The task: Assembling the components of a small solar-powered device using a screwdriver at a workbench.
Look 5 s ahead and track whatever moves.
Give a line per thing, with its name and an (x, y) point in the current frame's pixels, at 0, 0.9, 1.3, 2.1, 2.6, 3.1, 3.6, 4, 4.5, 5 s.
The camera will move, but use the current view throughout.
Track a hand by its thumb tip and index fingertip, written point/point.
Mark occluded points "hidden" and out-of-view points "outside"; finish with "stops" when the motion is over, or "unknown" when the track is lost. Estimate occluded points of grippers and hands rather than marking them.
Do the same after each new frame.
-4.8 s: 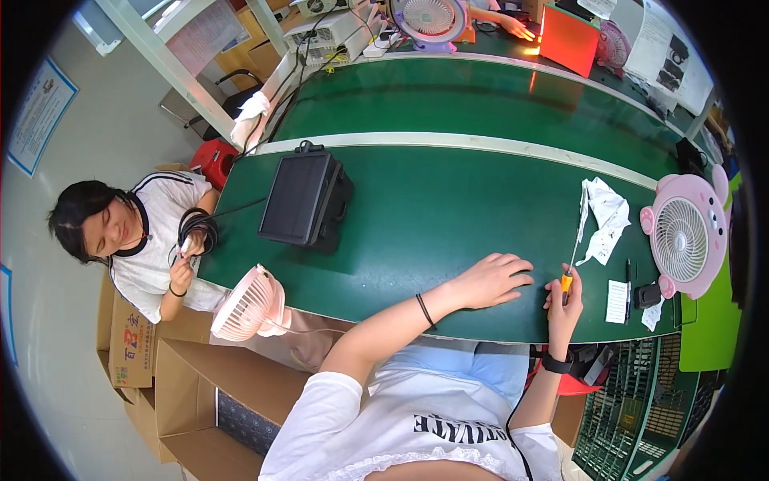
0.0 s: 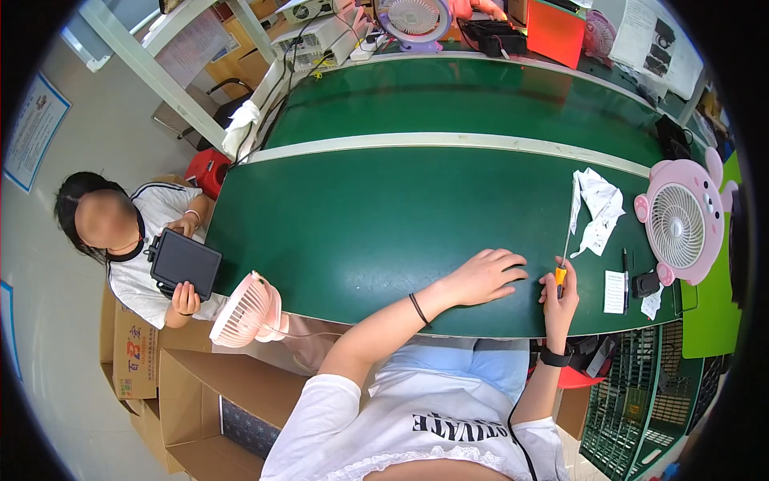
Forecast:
yellow-handled screwdriver: (565, 253) (559, 252) (540, 258) (552, 249) (557, 270) (569, 273) (569, 274) (569, 273) (575, 255) (575, 263)
black hinged case with solar panel: (495, 38) (495, 38) (545, 96) (533, 144) (535, 245) (522, 256) (519, 254) stops
coiled black cable: hidden (546, 84) (546, 84) (546, 84) (546, 84) (492, 238) (386, 228) stops
white connector with red wires: hidden (484, 320) (484, 320) (484, 320) (484, 320) (484, 320) (484, 320) (468, 314) (479, 297) (473, 259)
right hand: (549, 274)/(557, 257) (543, 278)/(550, 262) (531, 288)/(539, 271) (540, 275)/(547, 260) (532, 296)/(551, 272) (536, 305)/(552, 276) (537, 309)/(552, 281) (539, 306)/(552, 277) (545, 279)/(560, 260) (539, 291)/(556, 273)

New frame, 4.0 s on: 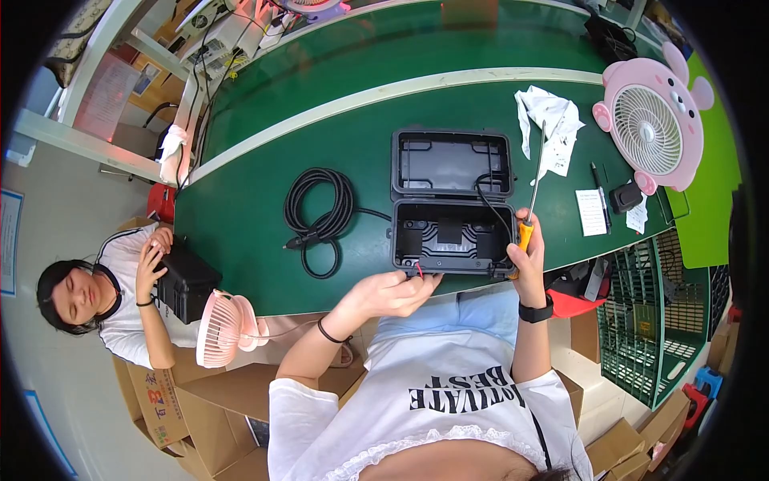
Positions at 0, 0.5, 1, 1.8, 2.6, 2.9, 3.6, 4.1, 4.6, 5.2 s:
yellow-handled screwdriver: (532, 202) (534, 182) (537, 190) (544, 221) (548, 215) (549, 215) (548, 214) (556, 140) (586, 176) (587, 208)
black hinged case with solar panel: (453, 202) (453, 193) (449, 198) (448, 214) (456, 204) (456, 205) (462, 204) (462, 216) (455, 208) (457, 202)
white connector with red wires: (423, 275) (425, 257) (402, 221) (410, 244) (454, 242) stops
left hand: (422, 281)/(441, 273) (432, 284)/(439, 268) (397, 233)/(386, 224) (457, 260)/(458, 236) (431, 288)/(421, 256) (432, 272)/(435, 252) (474, 274)/(491, 239) (469, 272)/(509, 265) (472, 273)/(506, 254) (435, 262)/(432, 231)
right hand: (506, 245)/(515, 211) (505, 215)/(518, 190) (502, 230)/(518, 206) (505, 261)/(527, 237) (509, 255)/(531, 234) (509, 254)/(532, 236) (510, 251)/(529, 230) (535, 162)/(543, 160) (529, 177)/(554, 187) (528, 201)/(546, 211)

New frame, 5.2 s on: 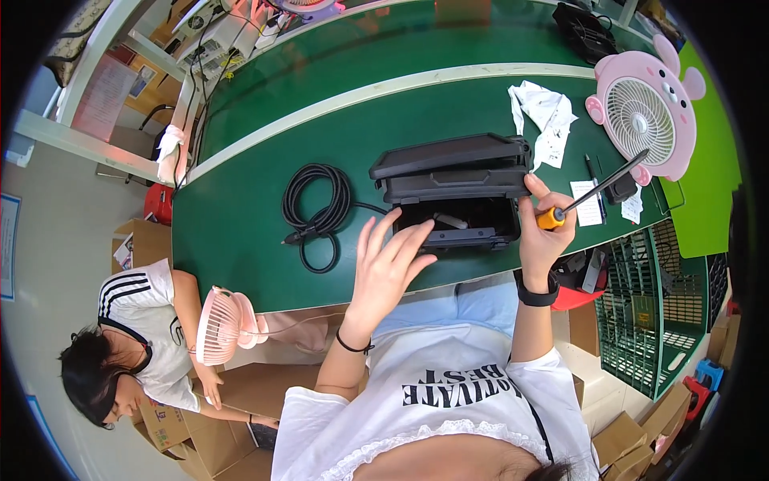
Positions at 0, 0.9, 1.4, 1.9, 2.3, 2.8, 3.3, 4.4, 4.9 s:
yellow-handled screwdriver: (582, 200) (551, 183) (563, 204) (552, 185) (557, 163) (555, 148) (551, 172) (467, 144) (494, 191)
black hinged case with solar panel: (453, 192) (450, 183) (450, 182) (448, 182) (448, 181) (447, 181) (450, 178) (447, 147) (435, 165)
left hand: (432, 257)/(428, 226) (418, 225)/(403, 206) (421, 222)/(403, 195) (421, 223)/(403, 200) (422, 223)/(405, 204) (422, 221)/(405, 205) (421, 212)/(406, 194) (424, 163)/(415, 138) (440, 165)/(425, 113)
right hand: (523, 194)/(541, 203) (507, 197)/(525, 204) (509, 206)/(527, 215) (503, 211)/(523, 215) (507, 187)/(526, 193) (508, 170)/(525, 181) (503, 193)/(522, 199) (477, 172)/(491, 164) (503, 237)/(511, 214)

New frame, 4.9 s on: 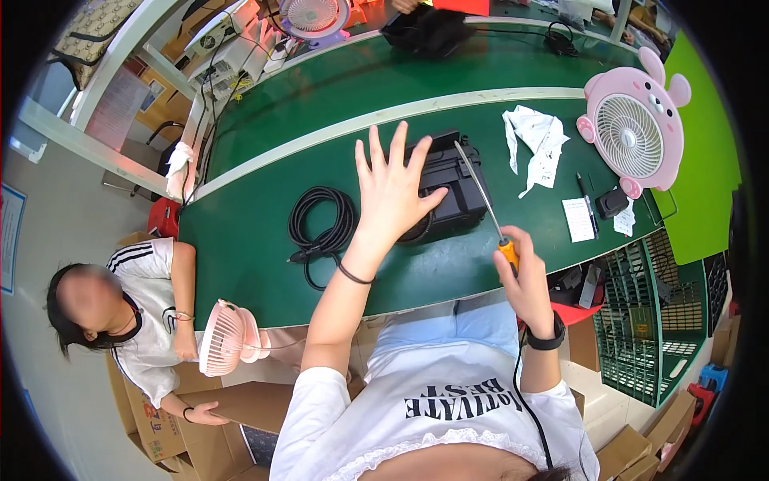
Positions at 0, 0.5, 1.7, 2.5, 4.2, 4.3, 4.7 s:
yellow-handled screwdriver: (490, 210) (478, 223) (466, 212) (452, 223) (520, 193) stops
black hinged case with solar panel: (435, 186) (424, 158) (424, 154) hidden (431, 236) (430, 236) (379, 198)
left hand: (440, 187)/(426, 138) (426, 154)/(387, 117) (397, 135)/(392, 119) unknown
right hand: (498, 253)/(506, 231) (500, 261)/(498, 238) (485, 247)/(480, 220) (475, 267)/(464, 231) (494, 225)/(494, 223) (493, 225)/(494, 223) (503, 217)/(503, 205)

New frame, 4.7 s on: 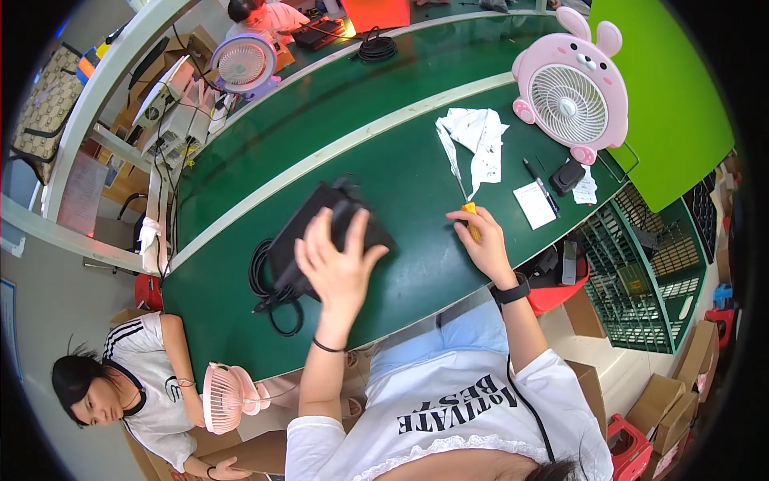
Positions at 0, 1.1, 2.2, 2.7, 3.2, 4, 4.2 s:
black hinged case with solar panel: (327, 240) (220, 267) stops
left hand: (382, 247)/(360, 214) (395, 234)/(397, 221) unknown

